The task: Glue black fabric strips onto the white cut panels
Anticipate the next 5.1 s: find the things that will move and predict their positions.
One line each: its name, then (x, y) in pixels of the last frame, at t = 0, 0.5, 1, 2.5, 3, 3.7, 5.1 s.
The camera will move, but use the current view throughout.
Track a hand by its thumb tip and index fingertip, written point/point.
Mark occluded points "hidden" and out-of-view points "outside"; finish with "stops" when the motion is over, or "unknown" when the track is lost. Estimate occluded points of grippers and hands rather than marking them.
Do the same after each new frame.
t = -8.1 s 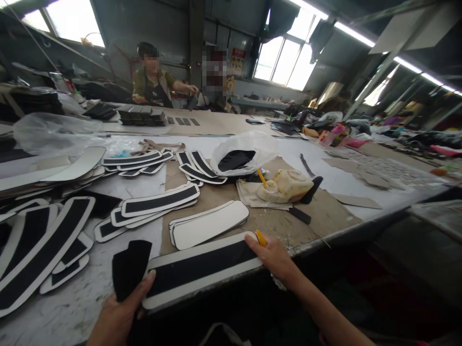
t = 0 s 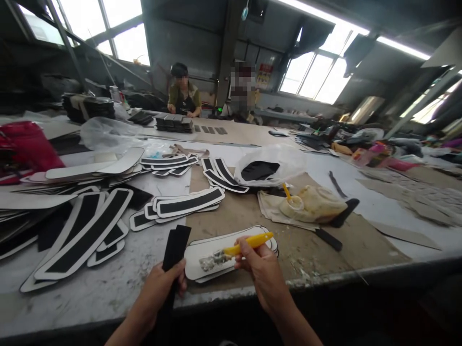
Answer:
yellow-handled glue brush: (237, 250) (225, 245) (244, 241) (264, 254) (226, 277) (239, 270) (261, 248)
bunch of black fabric strips: (173, 269) (169, 270) (170, 268) (161, 257) (193, 284) (205, 276) (158, 272)
left hand: (189, 256)/(181, 281) (184, 257)/(179, 280) (185, 258)/(179, 280) (173, 256)/(169, 257) (207, 282)/(210, 292) (211, 277)/(211, 280) (164, 273)/(170, 279)
right hand: (239, 241)/(238, 241) (226, 236)/(228, 236) (241, 235)/(245, 235) (253, 249)/(248, 249) (204, 269)/(210, 275) (218, 258)/(225, 270) (239, 240)/(239, 247)

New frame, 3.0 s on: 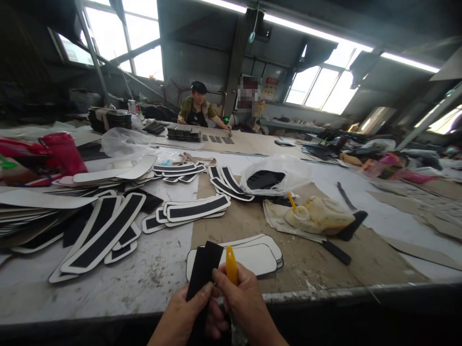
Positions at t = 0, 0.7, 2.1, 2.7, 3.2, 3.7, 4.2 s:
yellow-handled glue brush: (232, 279) (244, 274) (265, 252) (218, 246) (205, 248) (245, 254) (268, 249)
bunch of black fabric strips: (201, 284) (212, 278) (170, 271) (174, 265) (175, 261) (180, 257) (183, 255)
black fabric strip: hidden hidden (244, 267) (225, 265) (218, 265) (229, 267) (229, 264)
left hand: (215, 282)/(217, 294) (218, 278)/(218, 283) (176, 271)/(180, 279) (189, 262)/(178, 283) (191, 260)/(183, 277) (195, 259)/(181, 280) (195, 259)/(181, 286)
right hand: (212, 269)/(217, 276) (225, 261)/(231, 274) (245, 244)/(245, 251) (214, 260)/(222, 264) (202, 259)/(209, 261) (244, 265)/(251, 266) (263, 252)/(267, 253)

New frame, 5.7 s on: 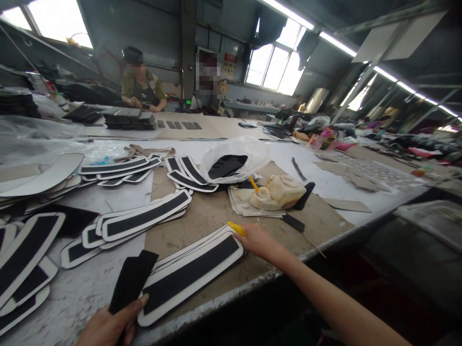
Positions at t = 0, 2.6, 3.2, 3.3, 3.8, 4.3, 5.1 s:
yellow-handled glue brush: (239, 231) (233, 246) (230, 237) (228, 236) (202, 200) (233, 230) (190, 267)
bunch of black fabric strips: (131, 286) hidden (16, 336) (23, 328) (22, 266) (118, 287) (128, 293)
white cut panel: (192, 274) (159, 279) (170, 269) (169, 268) (142, 224) (135, 215) (135, 215)
black fabric strip: (192, 274) (161, 278) (173, 267) (171, 266) (143, 224) (135, 215) (135, 215)
right hand: (234, 234)/(239, 236) (208, 241)/(217, 247) (210, 233)/(215, 249) (208, 232)/(213, 248) (183, 194)/(196, 206) (217, 217)/(221, 234) (188, 247)/(192, 258)

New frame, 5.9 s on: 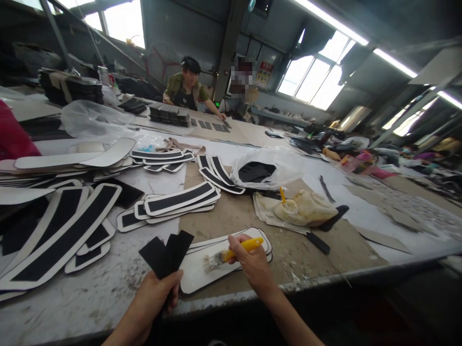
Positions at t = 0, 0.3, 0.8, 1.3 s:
yellow-handled glue brush: (233, 254) (271, 241) (284, 243) (258, 259)
right hand: (235, 235)/(236, 248) (267, 231)/(267, 241) (269, 238)/(267, 248) (247, 254)/(244, 261)

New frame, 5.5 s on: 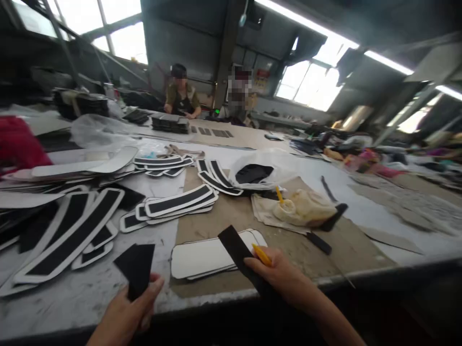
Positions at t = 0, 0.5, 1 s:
yellow-handled glue brush: (264, 258) (213, 244) (207, 235)
black fabric strip: (247, 261) (210, 260) (208, 250)
right hand: (247, 256)/(258, 267) (207, 256)/(217, 257) (205, 247)/(214, 246)

